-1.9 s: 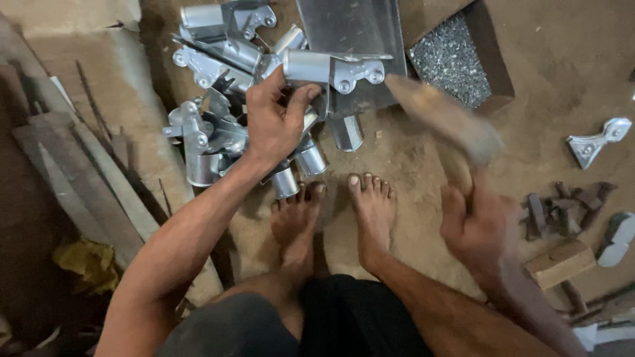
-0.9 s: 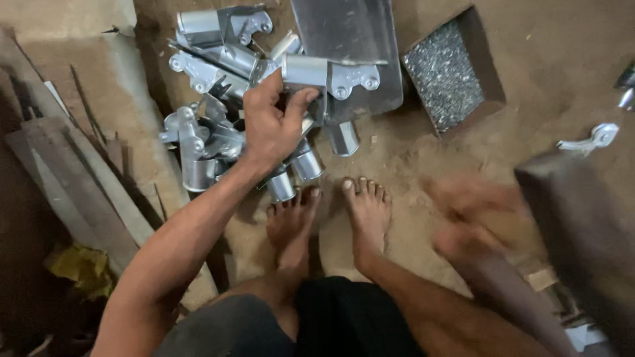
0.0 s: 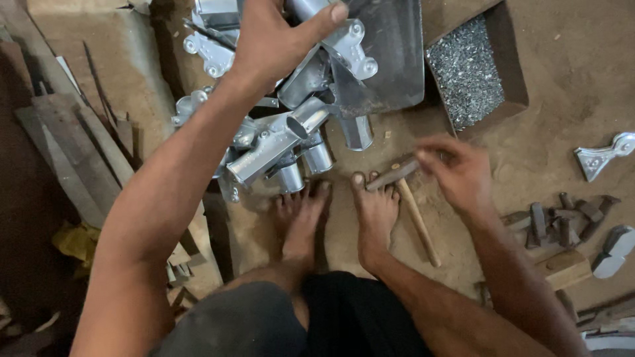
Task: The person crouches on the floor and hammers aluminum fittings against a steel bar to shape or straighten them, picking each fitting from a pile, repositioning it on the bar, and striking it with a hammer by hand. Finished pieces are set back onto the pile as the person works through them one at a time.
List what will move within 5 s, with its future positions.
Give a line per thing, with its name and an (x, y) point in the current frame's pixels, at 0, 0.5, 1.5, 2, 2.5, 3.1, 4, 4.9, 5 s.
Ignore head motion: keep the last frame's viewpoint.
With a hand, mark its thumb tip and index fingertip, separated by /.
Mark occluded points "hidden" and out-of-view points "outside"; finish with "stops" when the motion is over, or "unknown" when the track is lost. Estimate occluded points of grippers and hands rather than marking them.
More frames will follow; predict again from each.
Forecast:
wooden-handled cross-peen hammer: (408, 200) (408, 200) (434, 144) (442, 150) (429, 147) (411, 161) (404, 193) (438, 172) (436, 144)
aluminum tube fitting with two-lobed plate: (333, 30) (315, 26) (337, 45) (337, 49) (338, 46) (336, 44) (320, 68) (350, 73) (350, 72)
left hand: (337, 10)/(323, 5) (317, 5)/(308, 6) (345, 29)/(325, 32) (345, 26)/(325, 29) (346, 29)/(327, 24) (347, 30)/(334, 9) (331, 53)/(313, 52) (364, 53)/(341, 42) (363, 51)/(339, 46)
right hand: (421, 158)/(421, 150) (378, 91)/(370, 79) (436, 195)/(448, 198) (442, 178)/(448, 177) (434, 170)/(453, 173) (416, 189)/(427, 196) (362, 87)/(368, 73) (438, 211)/(454, 222) (440, 193)/(454, 208)

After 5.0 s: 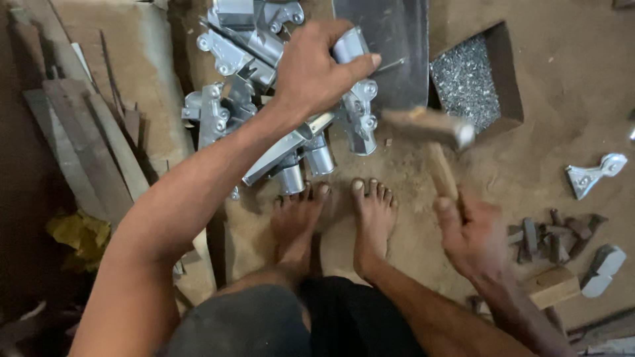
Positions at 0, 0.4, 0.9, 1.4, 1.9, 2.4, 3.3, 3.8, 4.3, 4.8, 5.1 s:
wooden-handled cross-peen hammer: (437, 154) (450, 165) (426, 124) (452, 176) (415, 124) (403, 205) (403, 205) (406, 207) (444, 143) (443, 143) (465, 179)
aluminum tube fitting with two-lobed plate: (358, 79) (357, 80) (358, 76) (359, 74) (358, 65) hidden hidden hidden hidden hidden hidden
aluminum tube fitting with two-lobed plate: (256, 12) (256, 12) (256, 12) (256, 12) (256, 12) (256, 12) (341, 4) (358, 47) (366, 64) stops
left hand: (372, 60)/(350, 54) (373, 59)/(352, 56) (372, 59)/(351, 60) (374, 54)/(354, 49) (371, 47)/(354, 37) unknown
right hand: (438, 203)/(451, 218) (434, 179)/(447, 170) (433, 172)/(439, 175) (439, 185)/(455, 190) (418, 175)/(428, 178) (434, 198)/(431, 191) (377, 99)/(382, 84) (404, 219)/(417, 215) (443, 194)/(446, 193) (428, 164)/(439, 163) (441, 187)/(459, 177)

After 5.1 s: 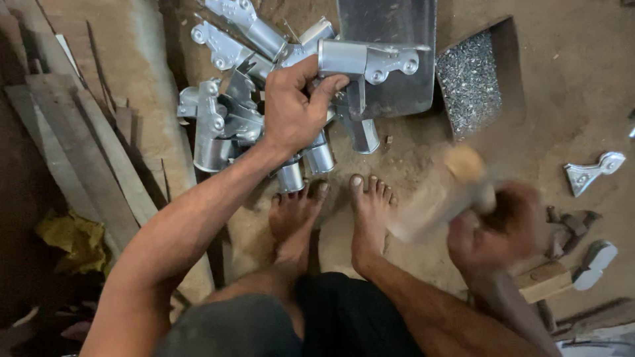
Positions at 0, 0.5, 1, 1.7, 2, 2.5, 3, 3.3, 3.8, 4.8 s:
wooden-handled cross-peen hammer: (468, 180) (420, 153) (401, 201) (401, 201) (398, 201) (461, 156) (452, 125) (450, 116) (464, 120) (465, 126)
aluminum tube fitting with two-lobed plate: (367, 60) (366, 61) (358, 53) stops
left hand: (339, 77)/(340, 71) (338, 78)/(339, 69) (341, 72)/(342, 65) (336, 63)/(336, 59) (333, 67)/(334, 59) (333, 69)/(334, 60) (334, 70)/(333, 60) (334, 71)/(336, 57) stops
right hand: (444, 189)/(462, 178) (417, 184)/(431, 188) (432, 182)/(433, 181) (441, 148)/(442, 155) (403, 223)/(414, 209) (446, 204)/(452, 205) (451, 178)/(450, 189) (449, 170)/(450, 177) (448, 168)/(450, 174) (449, 174)/(459, 183)

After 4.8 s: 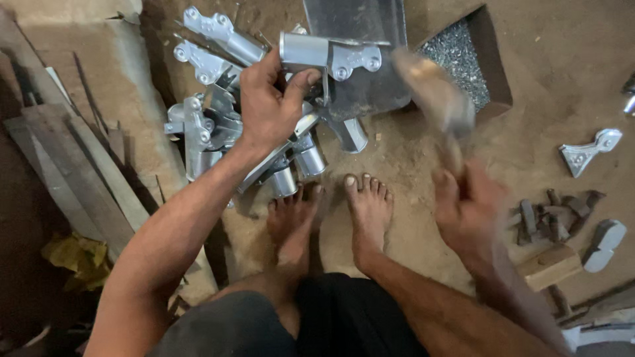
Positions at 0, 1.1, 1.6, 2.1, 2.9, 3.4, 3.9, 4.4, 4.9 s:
wooden-handled cross-peen hammer: (443, 117) (395, 195) (395, 195) (399, 192) (399, 115) (440, 156) (391, 117) (411, 140) (468, 163)
aluminum tube fitting with two-lobed plate: (330, 55) (334, 23) (312, 32) (320, 52) (319, 47) stops
left hand: (312, 71)/(309, 58) (329, 8)/(311, 9) (303, 15)/(298, 12) (321, 28)/(309, 36) (324, 23)/(310, 20) (324, 23)/(311, 28) (325, 21)/(314, 24) stops
right hand: (435, 165)/(447, 173) (421, 183)/(422, 179) (370, 113)/(380, 91) (412, 225)/(422, 209) (429, 180)/(437, 185) (426, 177)/(436, 177) (420, 176)/(427, 180) (422, 177)/(433, 177) (408, 178)/(414, 171)

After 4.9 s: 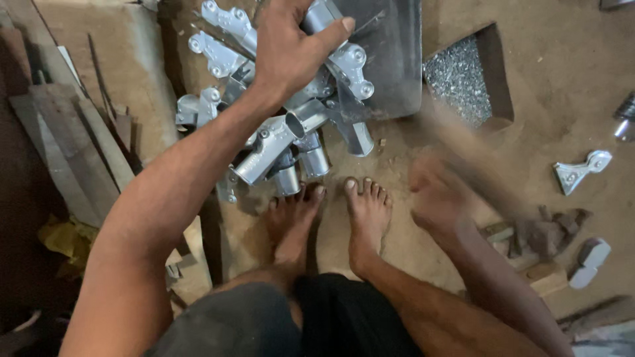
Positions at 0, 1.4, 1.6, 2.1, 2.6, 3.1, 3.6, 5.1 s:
wooden-handled cross-peen hammer: (471, 174) (399, 196) (406, 198) (410, 105) (465, 150) (470, 186) (418, 153) (401, 201)
aluminum tube fitting with two-lobed plate: (338, 48) (348, 67) (350, 67) (352, 65) (355, 65) (350, 49) (351, 50) hidden
left hand: (343, 25)/(331, 22) (361, 47)/(351, 39) (363, 50)/(353, 37) (366, 48)/(345, 43) (370, 47)/(363, 24) (367, 31)/(349, 14) (362, 31)/(352, 14) unknown
right hand: (410, 184)/(416, 178) (400, 217)/(412, 200) (415, 228)/(421, 219) (431, 166)/(436, 164) (439, 177)/(448, 172) (447, 203)/(453, 189) (418, 187)/(427, 184) (412, 190)/(412, 184)

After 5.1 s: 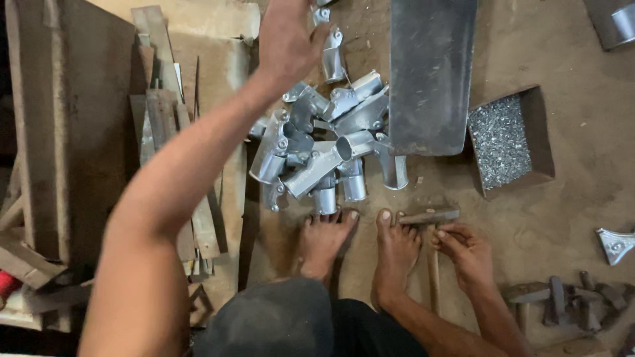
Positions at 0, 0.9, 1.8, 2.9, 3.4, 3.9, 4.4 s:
wooden-handled cross-peen hammer: (433, 243) (433, 243) (446, 243) (465, 160) (505, 209) (449, 165) (431, 248)
aluminum tube fitting with two-lobed plate: (330, 46) (419, 79) (420, 84) (417, 111) (414, 102) (411, 94) (405, 97)
right hand: (444, 235)/(444, 229) (434, 150)/(433, 141) (445, 271)/(452, 268) (468, 219)/(472, 221) (479, 222)/(494, 219) (451, 213)/(459, 208) (465, 240)/(462, 238)

